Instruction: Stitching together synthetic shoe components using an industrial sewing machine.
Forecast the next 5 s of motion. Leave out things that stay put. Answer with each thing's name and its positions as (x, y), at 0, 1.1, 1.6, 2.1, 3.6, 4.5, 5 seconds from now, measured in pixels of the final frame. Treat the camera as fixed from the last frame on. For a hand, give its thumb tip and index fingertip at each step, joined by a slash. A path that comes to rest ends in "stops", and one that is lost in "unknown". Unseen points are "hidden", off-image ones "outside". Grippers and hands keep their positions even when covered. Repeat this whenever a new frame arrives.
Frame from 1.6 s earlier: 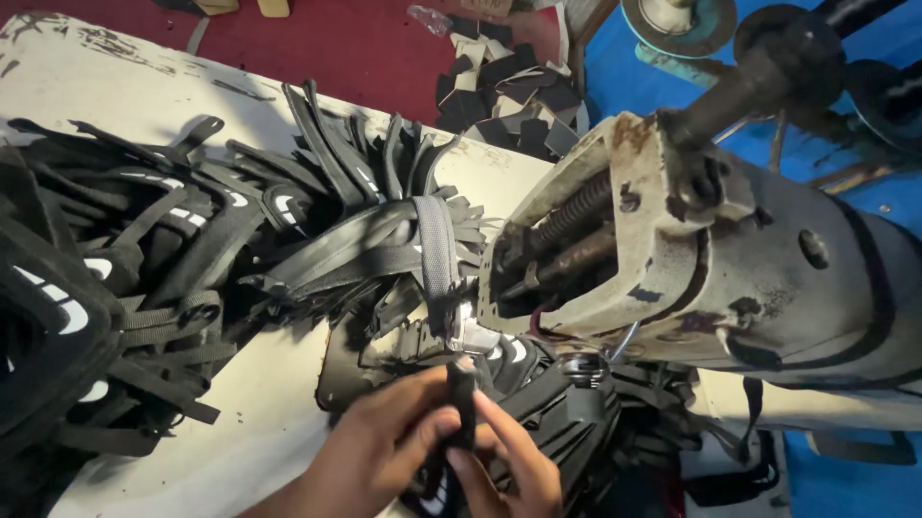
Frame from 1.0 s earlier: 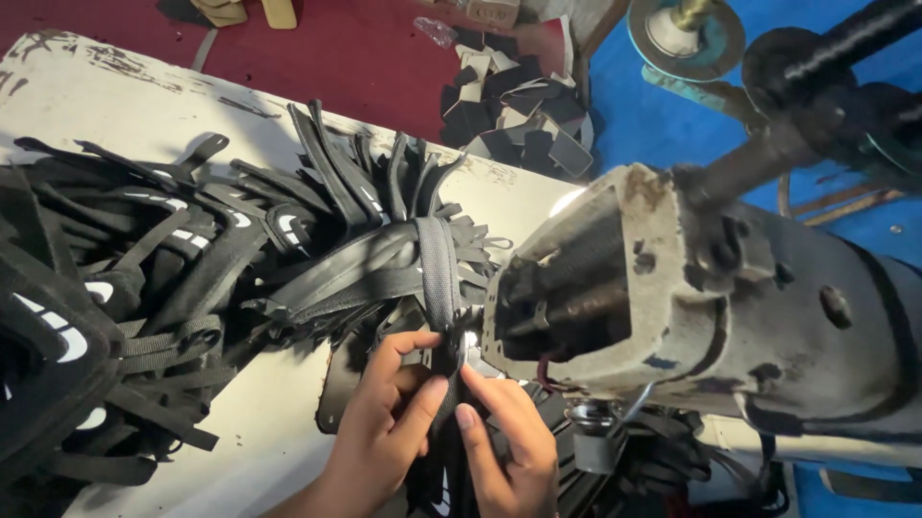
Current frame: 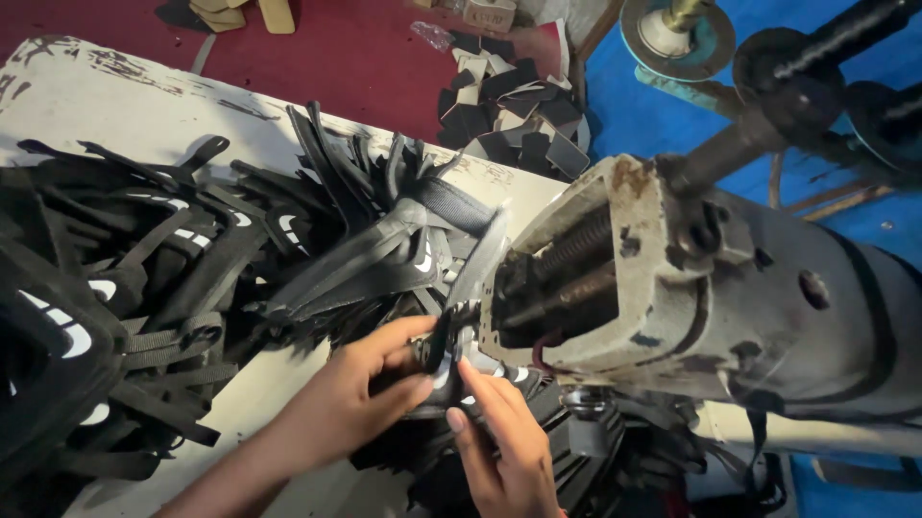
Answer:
black V-shaped strap with white logo: (439, 381) (443, 313) (446, 345) (432, 346) (464, 244) stops
black V-shaped strap with white logo: hidden hidden hidden hidden (520, 401) (446, 458) (440, 474)
dark sewing machine lever: (864, 475) (884, 478) (859, 487) (869, 485) stops
left hand: (423, 388)/(436, 329) (445, 347)/(443, 328) (435, 368)/(442, 325) (440, 362)/(433, 330) (522, 447)/(523, 424) (436, 423)/(442, 375) (429, 391)/(421, 329)
right hand: (454, 417)/(463, 363) (805, 466)/(838, 459) (757, 480)/(786, 469) (464, 443)/(488, 386) (514, 451)/(531, 430) (465, 443)/(473, 394) (462, 418)/(463, 371)

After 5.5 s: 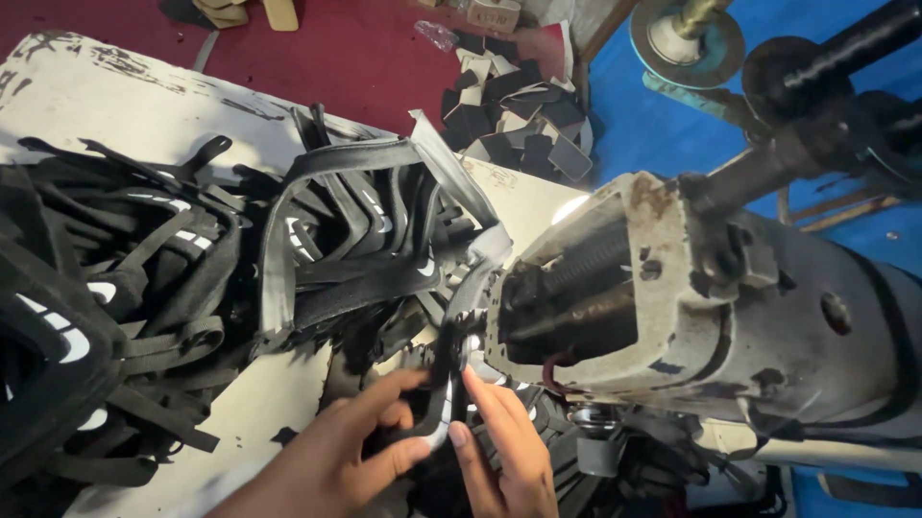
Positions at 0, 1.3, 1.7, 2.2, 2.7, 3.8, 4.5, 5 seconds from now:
black V-shaped strap with white logo: (436, 426) (450, 328) (445, 359) (438, 352) (448, 313) (458, 235) stops
black V-shaped strap with white logo: hidden hidden hidden hidden hidden (472, 417) (431, 497) (439, 475)
dark sewing machine lever: (870, 492) (906, 507) (862, 495) (882, 515) (882, 515) (882, 515) (882, 515) hidden
left hand: (422, 453)/(432, 374) (448, 363)/(455, 338) (434, 383)/(436, 360) (445, 379)/(437, 356) (423, 460)/(421, 454) (468, 450)/(456, 409) (440, 471)/(457, 423) (439, 384)/(437, 348)
right hand: (456, 427)/(470, 371) (790, 494)/(829, 490) (773, 492)/(805, 483) (461, 443)/(483, 379) (460, 429)/(466, 379) (513, 458)/(528, 420) (440, 499)/(480, 424) (463, 423)/(466, 379)

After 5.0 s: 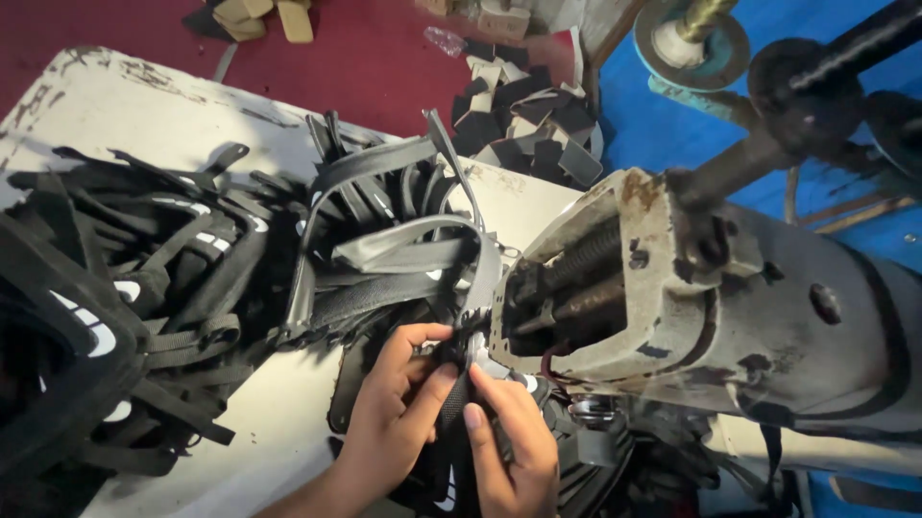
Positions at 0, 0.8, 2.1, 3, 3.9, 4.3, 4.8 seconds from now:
black V-shaped strap with white logo: (451, 460) (448, 400) (451, 320) (440, 338) (439, 283) (468, 238) (521, 154)
left hand: (451, 373)/(448, 338) (432, 430)/(441, 358) (455, 351)/(461, 330) (449, 370)/(450, 332) (436, 436)/(428, 433) (448, 362)/(453, 310) unknown

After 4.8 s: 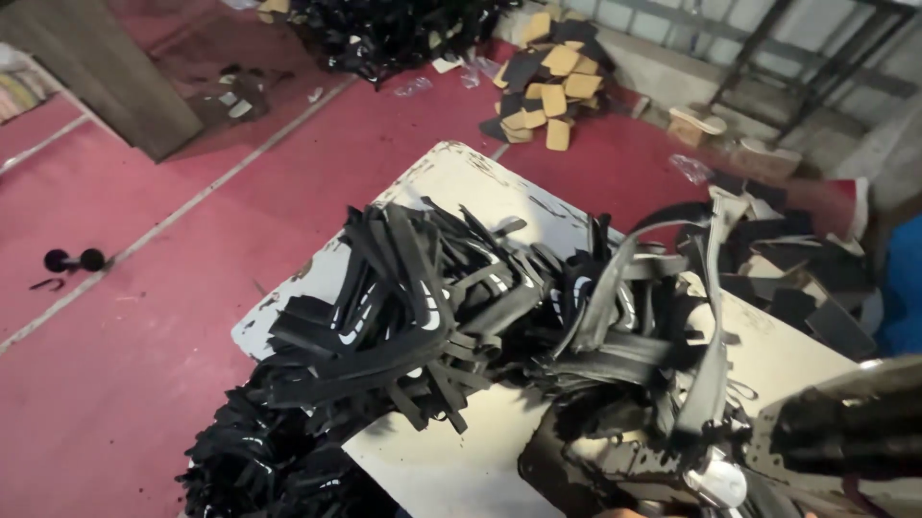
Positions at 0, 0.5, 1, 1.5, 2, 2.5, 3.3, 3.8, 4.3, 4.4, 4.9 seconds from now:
black V-shaped strap with white logo: hidden outside (684, 434) (695, 490) (680, 499) (696, 454) (698, 418) (704, 409) (703, 426) (697, 429) (697, 421)

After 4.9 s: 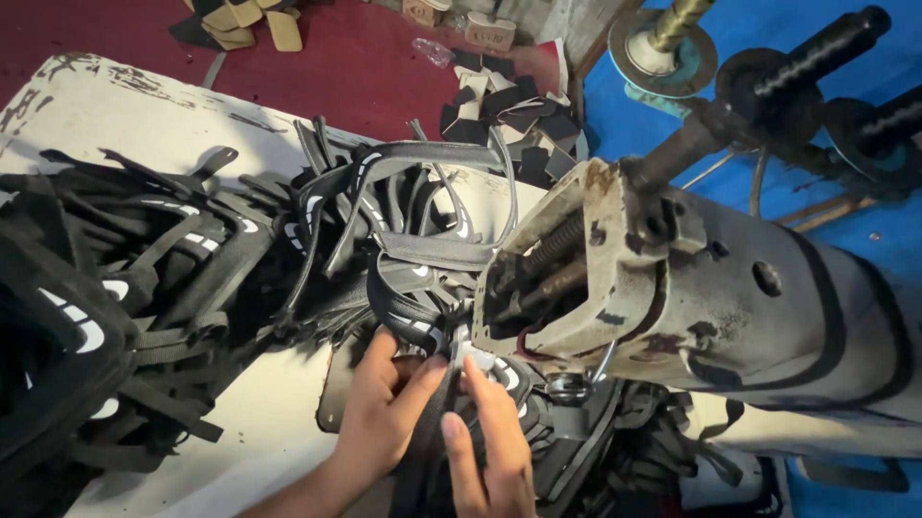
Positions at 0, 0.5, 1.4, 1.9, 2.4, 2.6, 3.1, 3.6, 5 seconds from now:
black V-shaped strap with white logo: (432, 337) (437, 280) (473, 205) stops
black V-shaped strap with white logo: hidden hidden (511, 372) (476, 440) (439, 434) (436, 429) (421, 452) (427, 397) (441, 311)
left hand: (438, 368)/(435, 339) (422, 458)/(413, 416) (489, 431)/(483, 393) (433, 512)/(451, 469) (439, 386)/(439, 363) (439, 367)/(436, 349) (425, 390)/(423, 353) (419, 435)/(424, 370) (439, 350)/(436, 323)
right hand: (454, 421)/(477, 362) (456, 409)/(458, 364) (478, 448)/(498, 414) (462, 498)/(501, 448) (460, 423)/(470, 373) (459, 405)/(462, 361) (449, 411)/(460, 357) (453, 403)/(462, 354) unknown

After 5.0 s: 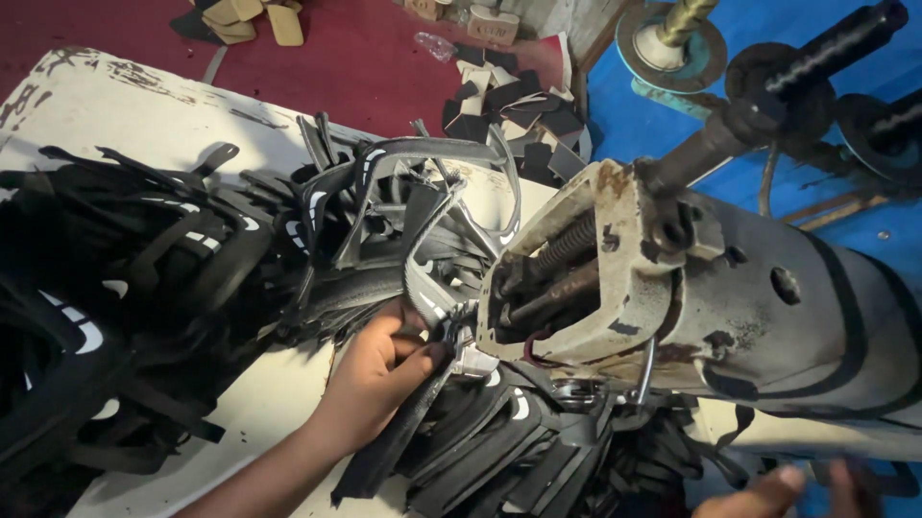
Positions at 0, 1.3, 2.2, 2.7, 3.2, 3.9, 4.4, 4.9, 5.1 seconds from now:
black V-shaped strap with white logo: (436, 317) (413, 334) (470, 200) (551, 185) stops
black V-shaped strap with white logo: hidden hidden hidden (531, 402) (552, 458) (431, 452) (421, 460) (446, 418) (429, 430)
left hand: (436, 352)/(434, 325) (422, 403)/(417, 375) (410, 346)/(422, 298) (395, 289)/(437, 252) (433, 448)/(430, 411) (433, 410)/(437, 383) (438, 387)/(432, 353) (427, 452)/(425, 402) (409, 471)/(413, 409)

